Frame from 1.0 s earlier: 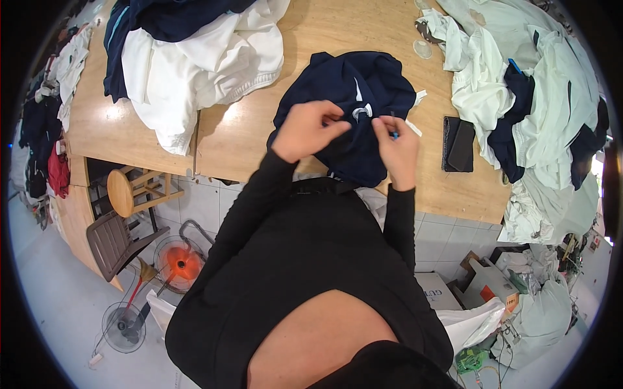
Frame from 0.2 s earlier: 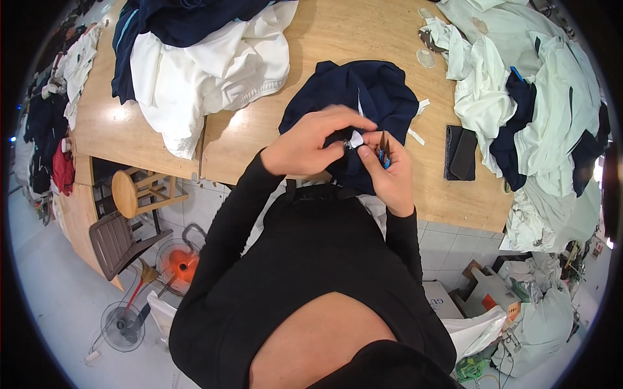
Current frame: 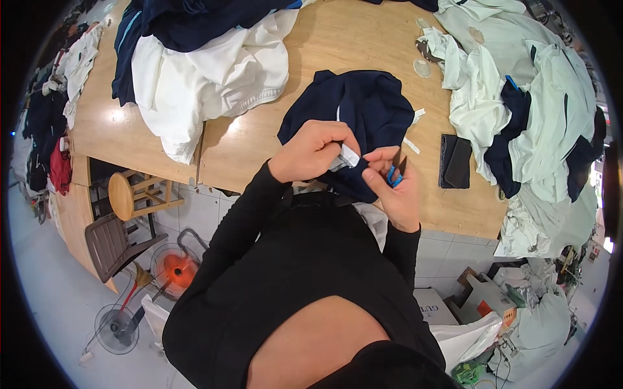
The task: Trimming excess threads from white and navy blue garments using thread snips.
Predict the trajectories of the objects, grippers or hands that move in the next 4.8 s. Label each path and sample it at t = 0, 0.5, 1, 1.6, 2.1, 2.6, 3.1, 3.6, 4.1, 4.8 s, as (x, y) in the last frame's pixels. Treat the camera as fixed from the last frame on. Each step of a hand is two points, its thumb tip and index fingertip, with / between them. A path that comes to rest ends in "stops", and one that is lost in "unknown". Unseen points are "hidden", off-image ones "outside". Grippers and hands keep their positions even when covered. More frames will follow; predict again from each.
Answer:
navy blue garment: (350, 115) (351, 136) (349, 139) (352, 126) stops
blue-handled thread snips: (395, 169) (442, 136) (434, 158) (387, 167) (381, 165) (382, 168) (379, 167) (375, 164) stops
left hand: (333, 150)/(351, 152) (342, 207)/(337, 204) (309, 107)/(322, 103) (343, 142)/(349, 125) (353, 153)/(344, 145) (351, 154)/(346, 154) (349, 154)/(345, 156) (349, 154)/(345, 157) (346, 149)/(345, 149) (345, 152)/(342, 153)
right hand: (365, 172)/(369, 160) (407, 127)/(410, 122) (425, 147)/(416, 145) (371, 164)/(386, 147) (366, 165)/(375, 156) (363, 161)/(376, 157) (362, 160)/(374, 158) (360, 163)/(370, 161) (362, 158)/(372, 156) (357, 158)/(368, 157)

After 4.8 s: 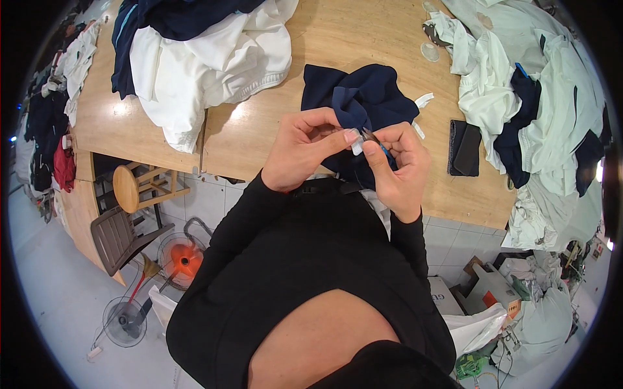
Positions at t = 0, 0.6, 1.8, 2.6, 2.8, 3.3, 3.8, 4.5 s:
navy blue garment: (358, 109) (359, 108) (360, 108) (363, 109) (363, 108) (340, 129) (338, 126) (351, 115)
blue-handled thread snips: (381, 147) (383, 143) (393, 156) (372, 145) (371, 144) (444, 142) (357, 157) (405, 149)
left hand: (351, 136)/(348, 137) (351, 132)/(347, 135) (341, 122)/(336, 120) (346, 132)/(339, 110) (346, 132)/(339, 111) (245, 141)/(255, 130) (246, 133)/(257, 125) (227, 119)/(239, 104)
right hand: (364, 143)/(375, 142) (373, 139)/(381, 137) (371, 136)/(376, 134) (356, 144)/(373, 142) (357, 142)/(372, 142) (422, 130)/(417, 130) (349, 167)/(354, 160) (412, 118)/(406, 126)

